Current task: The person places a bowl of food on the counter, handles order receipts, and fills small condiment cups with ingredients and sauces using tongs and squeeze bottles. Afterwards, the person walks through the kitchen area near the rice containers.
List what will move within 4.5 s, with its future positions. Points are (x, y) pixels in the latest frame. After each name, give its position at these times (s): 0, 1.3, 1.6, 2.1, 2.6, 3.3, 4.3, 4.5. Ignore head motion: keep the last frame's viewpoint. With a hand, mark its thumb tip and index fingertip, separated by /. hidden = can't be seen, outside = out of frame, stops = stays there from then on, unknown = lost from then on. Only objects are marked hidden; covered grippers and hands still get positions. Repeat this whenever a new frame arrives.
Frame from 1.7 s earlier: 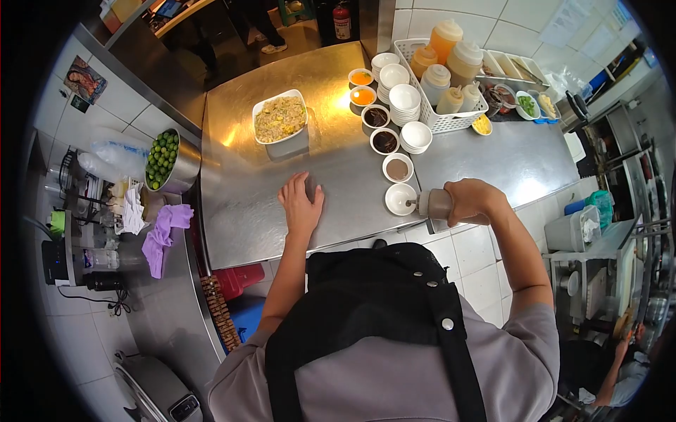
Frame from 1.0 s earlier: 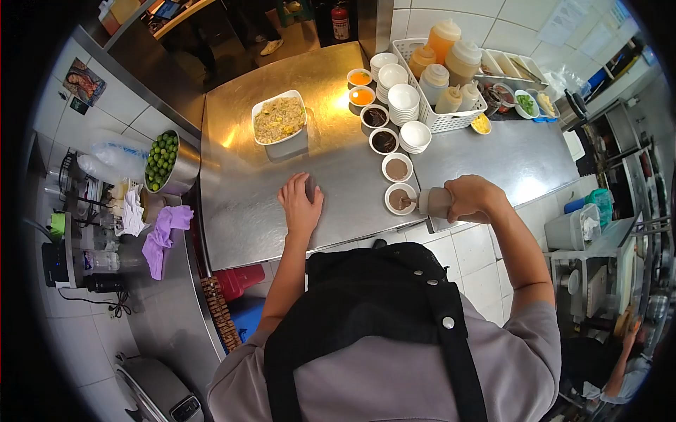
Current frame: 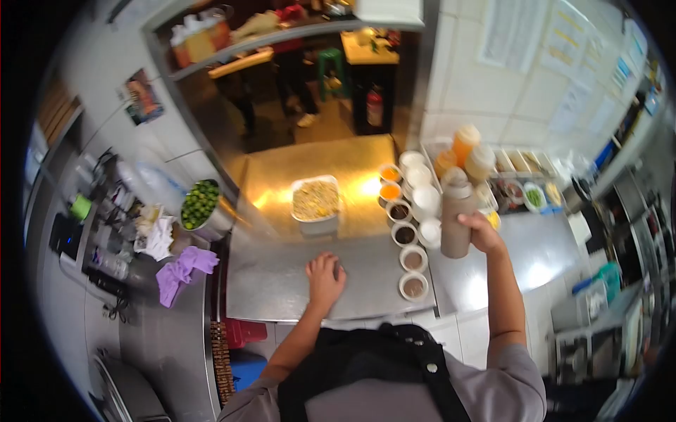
brown sauce squeeze bottle: (456, 216) (438, 149) stops
right hand: (459, 222)/(449, 205) (431, 151)/(442, 142) (435, 136)/(445, 127) (334, 288)/(328, 284) (272, 333)/(251, 296) (181, 281)/(176, 272) (160, 274)/(156, 273) (153, 277)/(149, 275)

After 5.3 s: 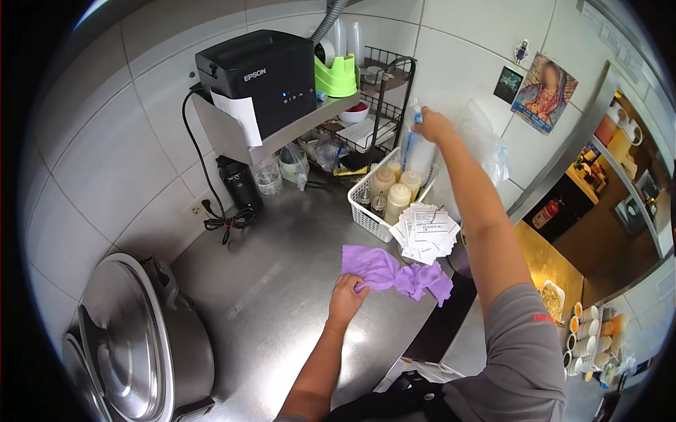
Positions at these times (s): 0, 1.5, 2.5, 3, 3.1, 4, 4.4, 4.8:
purple cloth: (395, 274) (429, 309) stops

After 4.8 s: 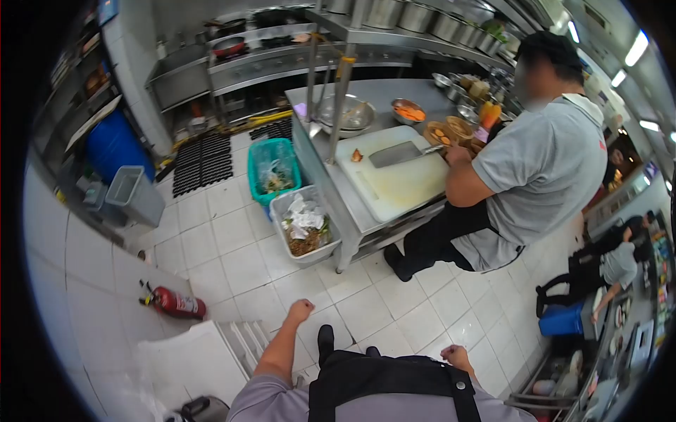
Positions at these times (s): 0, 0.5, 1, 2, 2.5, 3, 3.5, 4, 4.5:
left hand: (315, 306)/(312, 309) (335, 297)/(334, 300) (382, 371)/(377, 371) (499, 415)/(495, 412) (519, 416)/(516, 414) (574, 407)/(573, 407) unknown
right hand: (440, 354)/(443, 354) (438, 363)/(437, 365) outside outside outside outside stops

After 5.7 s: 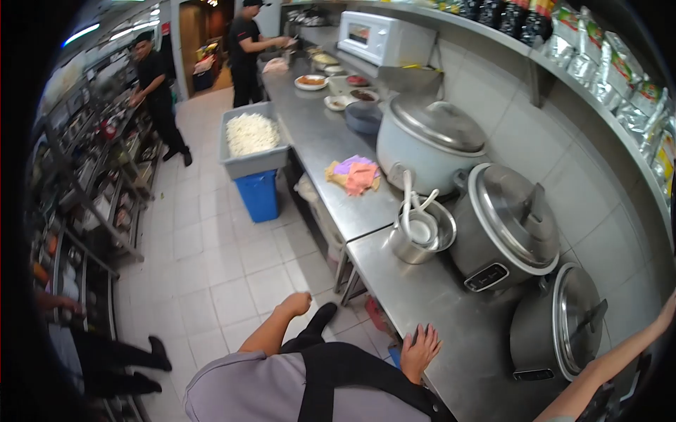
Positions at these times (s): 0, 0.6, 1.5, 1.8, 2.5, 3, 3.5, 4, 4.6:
left hand: (306, 304)/(308, 303) (261, 354)/(262, 354) (225, 402)/(225, 401) (220, 378)/(224, 379) (215, 397)/(218, 399) (209, 394)/(212, 393) (218, 395)/(220, 392) (217, 398)/(220, 397) (210, 378)/(213, 377)
right hand: (410, 337)/(421, 327) (408, 345)/(417, 318) (406, 345)/(417, 323) (405, 349)/(417, 338) (405, 357)/(411, 347) (415, 333)/(414, 333) stops

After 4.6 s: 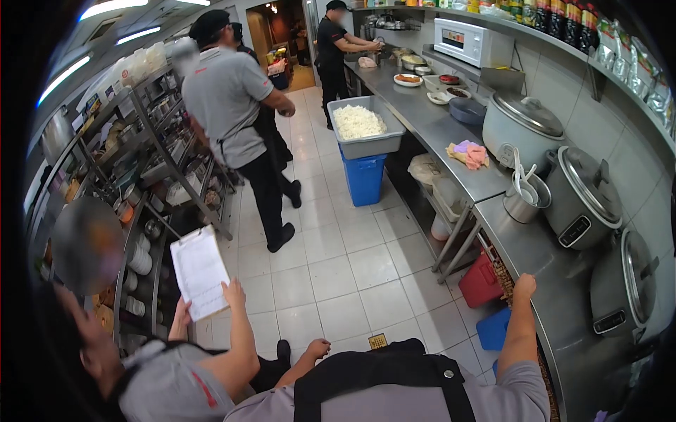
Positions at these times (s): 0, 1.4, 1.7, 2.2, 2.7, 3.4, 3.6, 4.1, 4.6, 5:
left hand: (321, 341)/(322, 340) (325, 361)/(323, 361) (325, 360)/(323, 359) (326, 360)/(323, 360) (327, 356)/(324, 355) (330, 361)/(329, 360) (329, 361)/(329, 360) (331, 363)/(330, 362) stops

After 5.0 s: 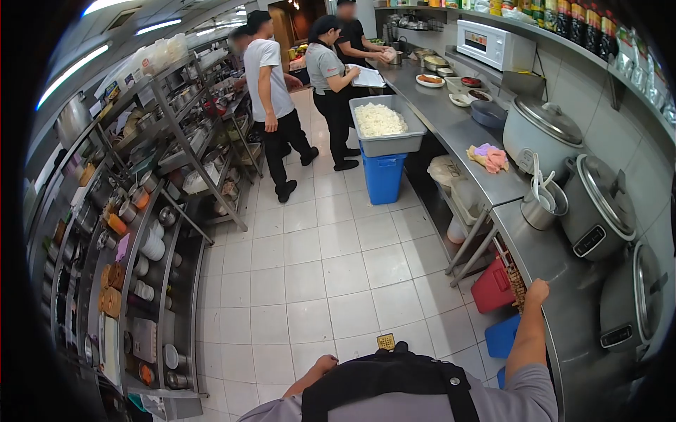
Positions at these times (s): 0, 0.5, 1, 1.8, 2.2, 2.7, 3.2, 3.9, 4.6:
left hand: (341, 362)/(340, 361) (340, 362)/(339, 363) (341, 362)/(340, 363) (339, 358)/(338, 358) (338, 364)/(336, 363) (341, 347)/(342, 348) (342, 311)/(341, 311) (339, 249)/(337, 252) (322, 225)/(318, 228)
right hand: (537, 286)/(537, 287) (537, 285)/(536, 286) (537, 285)/(537, 285) (537, 286)/(535, 289) (536, 287)/(535, 289) (534, 285)/(533, 288) (534, 291)/(534, 294) (521, 246)/(523, 251) (449, 150)/(456, 137)

